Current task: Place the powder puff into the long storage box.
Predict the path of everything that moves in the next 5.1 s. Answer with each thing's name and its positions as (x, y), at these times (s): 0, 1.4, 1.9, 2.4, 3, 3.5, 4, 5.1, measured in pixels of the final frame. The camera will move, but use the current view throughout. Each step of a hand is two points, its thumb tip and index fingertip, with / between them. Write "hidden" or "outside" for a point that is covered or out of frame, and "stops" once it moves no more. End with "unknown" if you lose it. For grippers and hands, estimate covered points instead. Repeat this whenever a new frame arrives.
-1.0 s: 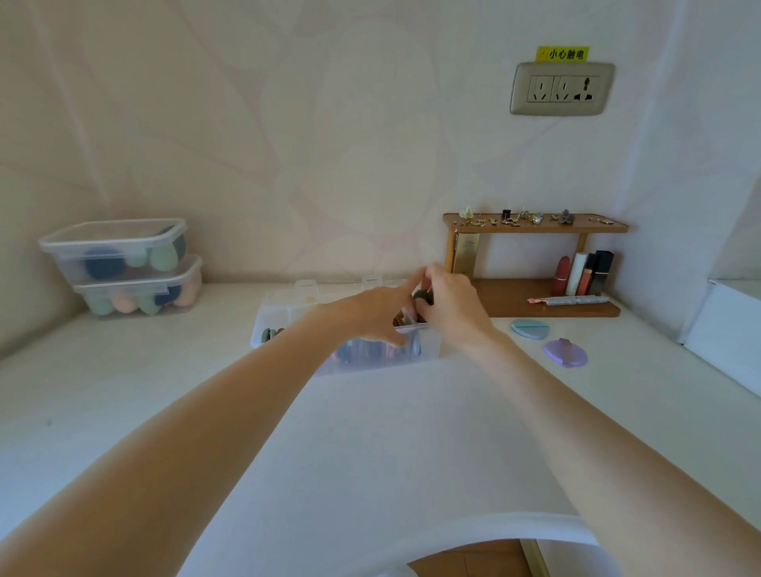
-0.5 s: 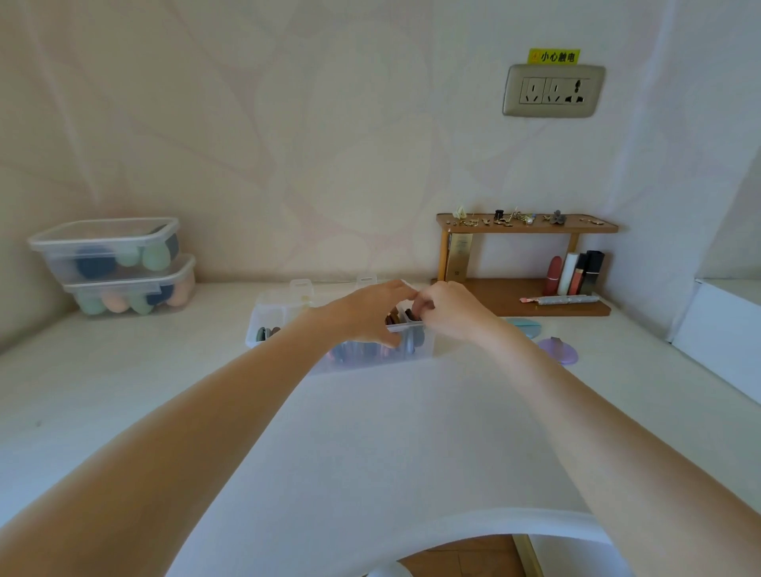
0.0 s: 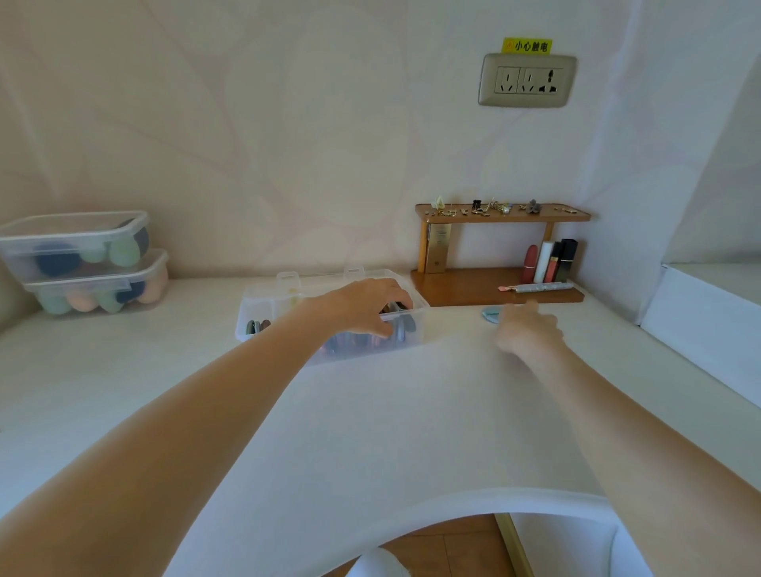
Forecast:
light blue powder puff: (495, 314) hidden (412, 265) (413, 294) (407, 290) hidden hidden hidden
left hand: (388, 328)/(410, 307) (391, 328)/(409, 302) (392, 330)/(409, 300) (390, 329)/(405, 299) (390, 328)/(404, 297) (388, 329)/(401, 303) (392, 330)/(402, 298) (281, 308)/(301, 319)
right hand: (506, 337)/(512, 315) (492, 308)/(491, 308) (412, 274)/(408, 248) (413, 286)/(410, 288) (411, 304)/(420, 298) (408, 303)/(417, 305) (409, 311)/(408, 308) (412, 294)/(406, 297)

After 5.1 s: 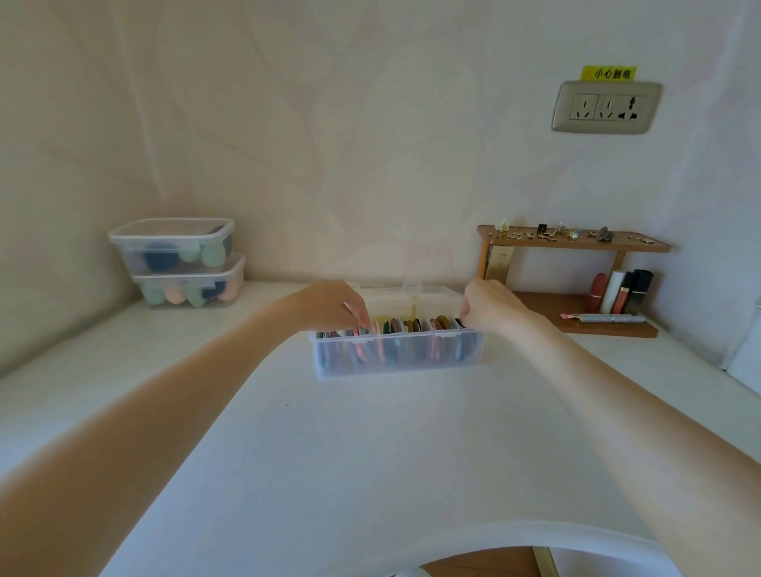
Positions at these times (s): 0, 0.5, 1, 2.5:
long clear storage box with yellow handle: (397, 338) (400, 336) (373, 319) (295, 278)
left hand: (351, 317)/(368, 329) (330, 283)/(317, 296) (266, 234)/(306, 244) (245, 316)/(258, 279)
right hand: (474, 314)/(467, 316) (463, 286)/(465, 291) (465, 243)/(442, 256) (333, 269)/(328, 262)

